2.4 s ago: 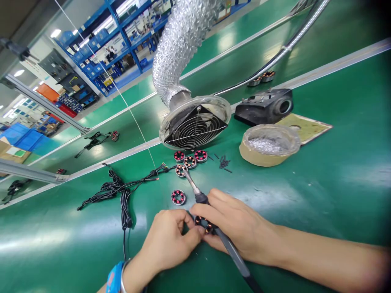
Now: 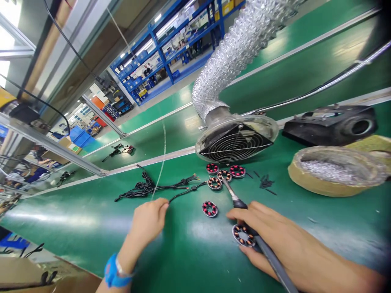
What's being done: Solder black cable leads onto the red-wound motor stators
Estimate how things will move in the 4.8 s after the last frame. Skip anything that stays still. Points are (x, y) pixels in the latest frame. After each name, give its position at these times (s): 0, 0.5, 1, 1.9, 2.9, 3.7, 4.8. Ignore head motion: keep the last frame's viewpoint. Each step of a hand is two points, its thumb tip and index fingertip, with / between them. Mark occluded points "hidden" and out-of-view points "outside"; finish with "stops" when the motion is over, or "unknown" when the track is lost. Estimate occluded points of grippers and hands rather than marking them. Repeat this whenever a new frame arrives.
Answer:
soldering iron: (255, 234) (277, 226) (276, 241) (271, 234) (255, 239) (264, 235) (342, 231)
red-wound motor stator: (244, 235) (254, 227) stops
bundled black cable: (166, 203) (148, 228) (158, 230) (160, 230) (157, 230) (157, 229) (160, 227)
thin solder wire: (165, 146) (180, 118) (179, 102) (165, 118) (169, 117) (163, 122) (164, 128)
left hand: (164, 205)/(169, 205) (203, 221)/(196, 226) (242, 230)/(239, 253) (233, 218)/(234, 233) (236, 225)/(236, 238) (237, 222)/(232, 232) (233, 217)/(227, 230)
right hand: (248, 237)/(228, 220) (249, 229)/(239, 204) (249, 234)/(243, 233) (244, 227)/(239, 216) (246, 234)/(229, 231) (246, 222)/(232, 220) (286, 224)/(280, 228)

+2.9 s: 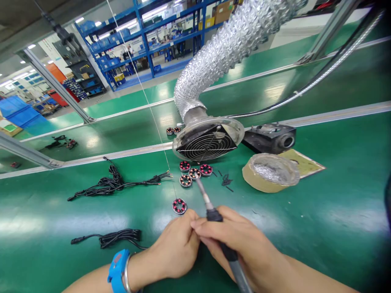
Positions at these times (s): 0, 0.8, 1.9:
soldering iron: (222, 238) (227, 231) (285, 225)
thin solder wire: (148, 106) (141, 110) (141, 117)
left hand: (203, 222)/(202, 235) (204, 219)/(198, 229) (200, 215)/(194, 227)
right hand: (213, 232)/(200, 233) (212, 219)/(202, 220) (245, 220)/(241, 225)

